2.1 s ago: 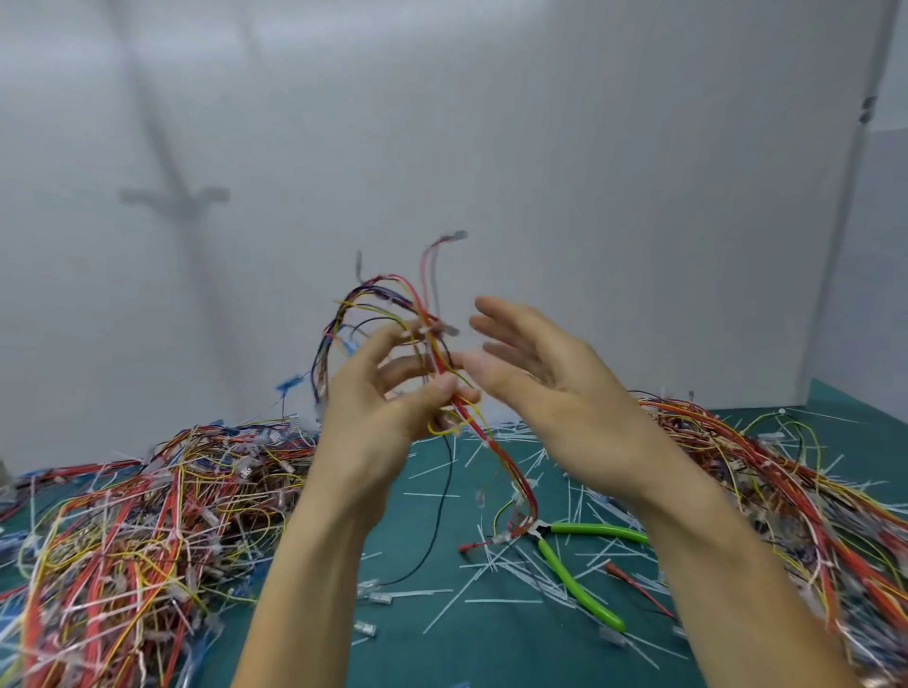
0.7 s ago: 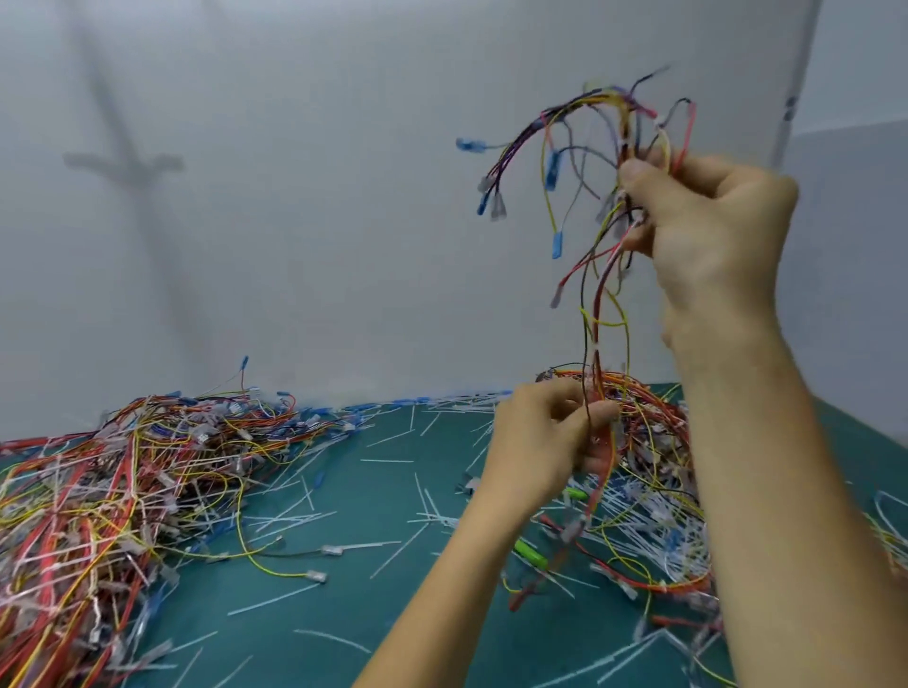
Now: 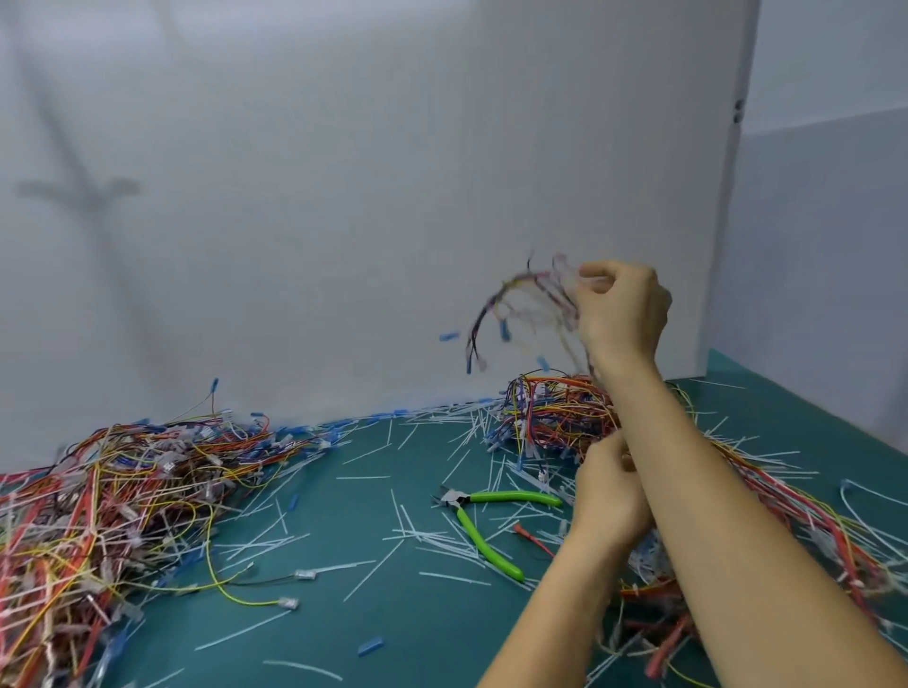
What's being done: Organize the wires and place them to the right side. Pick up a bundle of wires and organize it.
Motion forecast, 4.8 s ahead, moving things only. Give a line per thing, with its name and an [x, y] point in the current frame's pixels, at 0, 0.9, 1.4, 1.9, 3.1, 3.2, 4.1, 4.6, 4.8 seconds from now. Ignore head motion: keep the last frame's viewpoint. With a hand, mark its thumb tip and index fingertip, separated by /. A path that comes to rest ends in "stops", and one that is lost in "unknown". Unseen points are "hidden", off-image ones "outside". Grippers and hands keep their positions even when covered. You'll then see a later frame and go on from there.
multicolored wire harness: hidden hidden hidden hidden [326, 383] [332, 376] [345, 373] [319, 405] [304, 392]
left hand: [656, 461]/[664, 476] [305, 418]/[314, 418] [205, 459]/[170, 455] [152, 465]/[103, 475] [215, 410]/[231, 390] [229, 447]/[231, 423] [258, 399]/[262, 423] [299, 358]/[290, 334] [308, 371]/[296, 328]
right hand: [578, 274]/[580, 272] [401, 379]/[401, 364] [363, 408]/[360, 399] [371, 378]/[360, 382] [334, 397]/[342, 376] [337, 390]/[344, 368] [386, 381]/[360, 374] [329, 345]/[366, 370] [293, 367]/[296, 379]

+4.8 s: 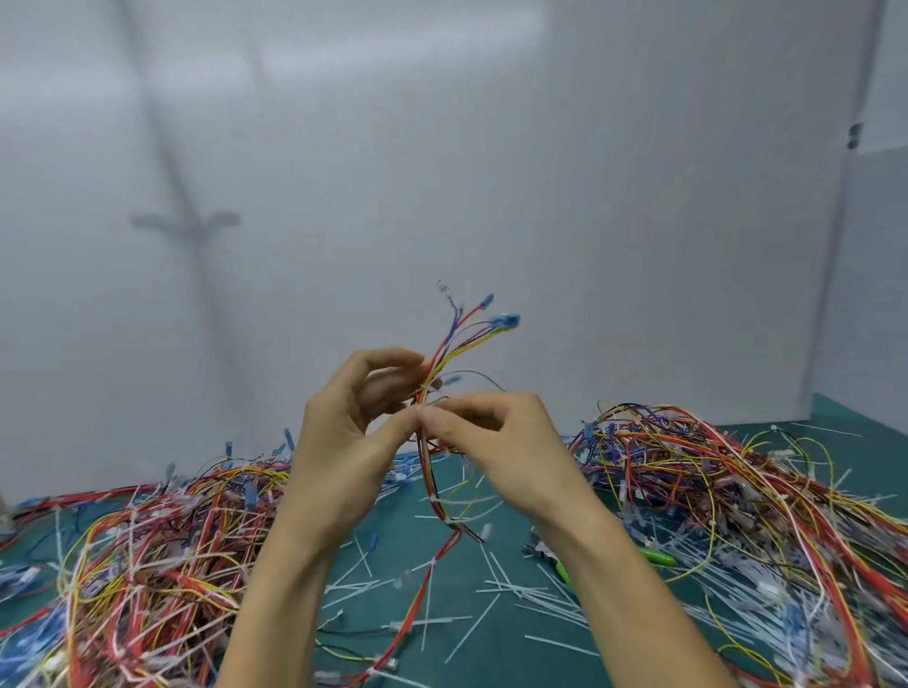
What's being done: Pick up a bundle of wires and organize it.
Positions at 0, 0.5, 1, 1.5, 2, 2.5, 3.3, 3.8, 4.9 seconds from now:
multicolored wire harness: [426, 433] [459, 415] [504, 400] [512, 406] [473, 426] [523, 396] [481, 414] [444, 374] [524, 264]
left hand: [429, 410]/[421, 365] [460, 404]/[410, 324] [423, 410]/[395, 338] [318, 455]/[337, 457] [318, 428]/[322, 436] [285, 367]/[289, 360] [486, 410]/[477, 376] [419, 345]/[404, 339] [434, 262]/[445, 268]
right hand: [418, 406]/[415, 417] [469, 365]/[455, 375] [478, 358]/[479, 366] [493, 352]/[496, 354] [439, 389]/[446, 399] [517, 334]/[513, 346] [468, 370]/[440, 408] [449, 531]/[486, 448] [529, 374]/[521, 395]

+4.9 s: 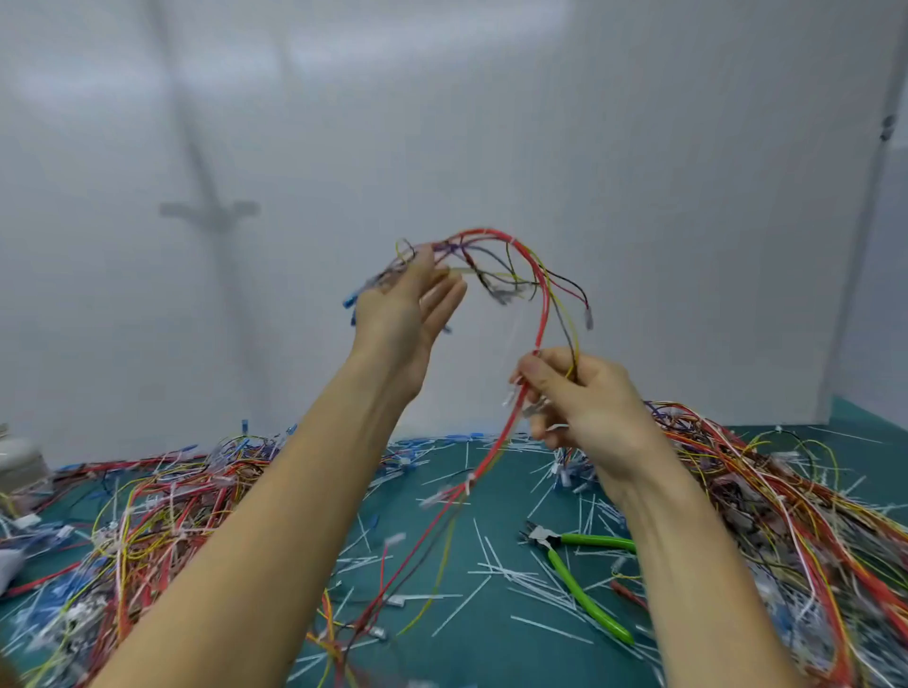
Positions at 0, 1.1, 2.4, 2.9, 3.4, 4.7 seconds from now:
multicolored wire harness: [518, 255] [516, 311] [471, 347] [472, 373] [429, 367] [483, 396]
left hand: [432, 251]/[442, 257] [363, 511]/[372, 521] [393, 411]/[408, 421] [414, 313]/[482, 368] [465, 378]/[489, 363] [476, 361]/[472, 352]
right hand: [518, 362]/[510, 382] [577, 290]/[559, 312] [520, 316]/[506, 336] [486, 358]/[479, 375] [535, 420]/[527, 366] [461, 370]/[477, 370]

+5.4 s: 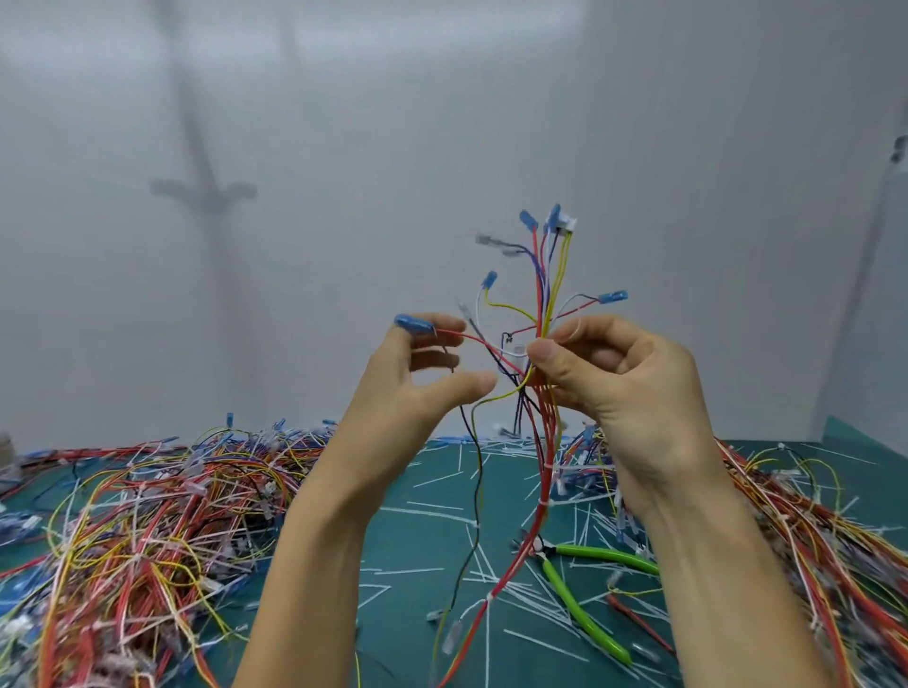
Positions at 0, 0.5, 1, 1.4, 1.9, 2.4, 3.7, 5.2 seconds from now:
multicolored wire harness: [542, 390] [535, 387] [558, 387] [547, 383] [496, 397] [422, 388] [404, 363] [440, 376]
left hand: [489, 378]/[469, 325] [477, 352]/[477, 334] [450, 387]/[427, 325] [458, 393]/[452, 356] [508, 391]/[511, 383] [405, 333]/[419, 331] [393, 324]/[343, 269] [420, 332]/[423, 335]
right hand: [532, 349]/[547, 338] [533, 344]/[592, 360] [575, 323]/[606, 304] [550, 326]/[551, 303] [490, 341]/[487, 341] [455, 443]/[485, 366] [433, 469]/[444, 479] [447, 459]/[447, 433]

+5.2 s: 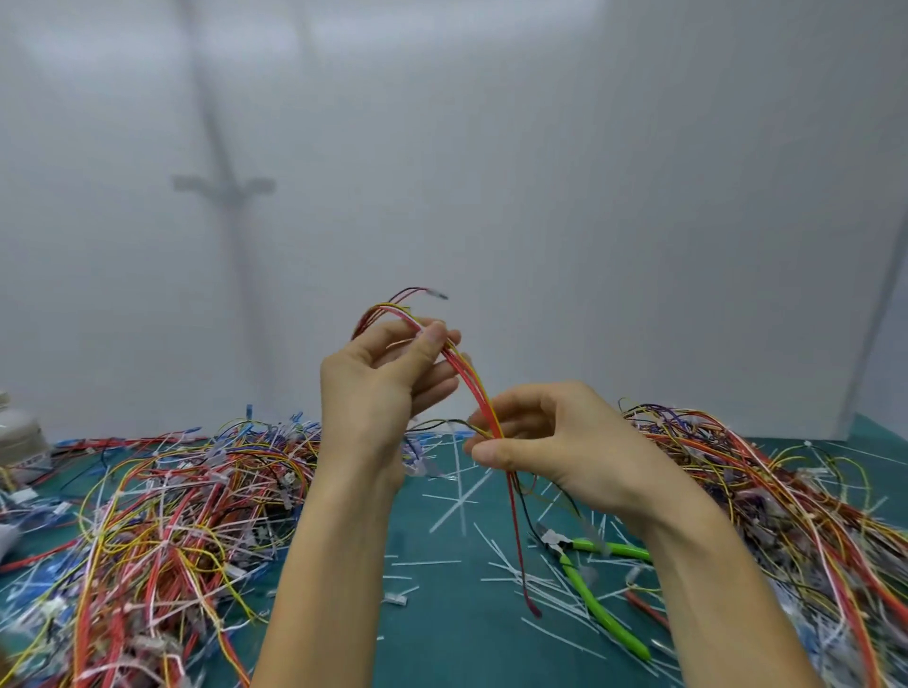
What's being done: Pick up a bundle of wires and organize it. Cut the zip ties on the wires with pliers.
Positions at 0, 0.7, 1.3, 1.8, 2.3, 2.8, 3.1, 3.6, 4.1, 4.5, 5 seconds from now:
multicolored wire harness: [461, 369] [449, 370] [514, 405] [481, 379] [466, 355] [530, 382] [506, 380] [473, 387] [427, 400] stops
green-handled cutting pliers: [582, 563] [582, 563] [582, 563] [582, 563] [582, 563] [582, 563] [582, 563] [582, 563] [582, 563] [571, 557] [544, 358]
left hand: [441, 324]/[444, 327] [423, 333]/[437, 344] [529, 456]/[532, 464] [414, 308]/[466, 336] [475, 360]/[504, 376] [542, 387]/[505, 421] [505, 340]/[511, 338] [462, 340]/[479, 352] [383, 318]/[396, 323] [388, 318]/[402, 325] [395, 323]/[410, 328]
right hand: [469, 451]/[468, 425] [489, 407]/[480, 380] [500, 372]/[503, 374] [480, 400]/[487, 364] [525, 328]/[515, 315] [532, 338]/[539, 337] [494, 365]/[500, 351] [504, 345]/[519, 356] [594, 531]/[576, 512] [581, 519]/[565, 512] [552, 363]/[558, 342]

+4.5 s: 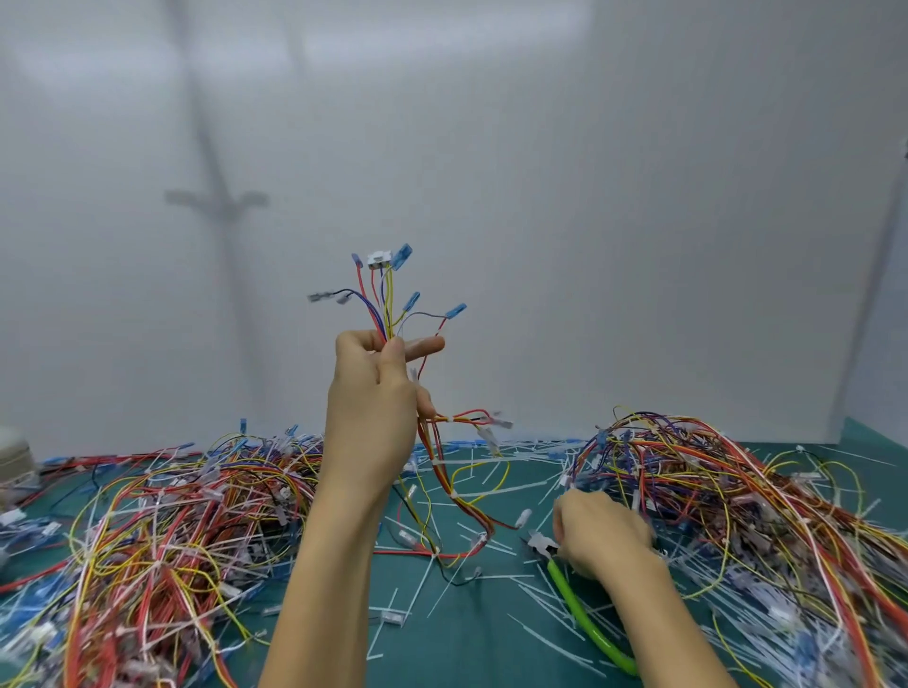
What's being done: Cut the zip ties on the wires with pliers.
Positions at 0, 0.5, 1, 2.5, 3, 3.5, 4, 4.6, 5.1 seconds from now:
multicolored wire harness: [426, 418] [426, 416] [436, 400] [460, 394] [446, 400] [430, 408] [488, 394] [542, 384] [535, 392]
green-handled cutting pliers: [570, 567] [539, 369] [579, 337] [501, 404] [529, 392] [535, 401] [535, 387] [601, 355] [595, 356]
left hand: [384, 331]/[398, 338] [391, 336]/[406, 341] [426, 346]/[438, 346] [446, 337]/[455, 331] [429, 335]/[435, 332] [406, 341]/[417, 353] [459, 351]/[479, 327] [412, 339]/[439, 368] [420, 322]/[433, 323]
right hand: [579, 528]/[563, 521] [547, 374]/[553, 352] [551, 328]/[583, 361] [474, 377]/[479, 446] [493, 351]/[491, 413] [481, 395]/[495, 415] [477, 371]/[492, 393] [547, 343]/[549, 356] [537, 345]/[544, 358]

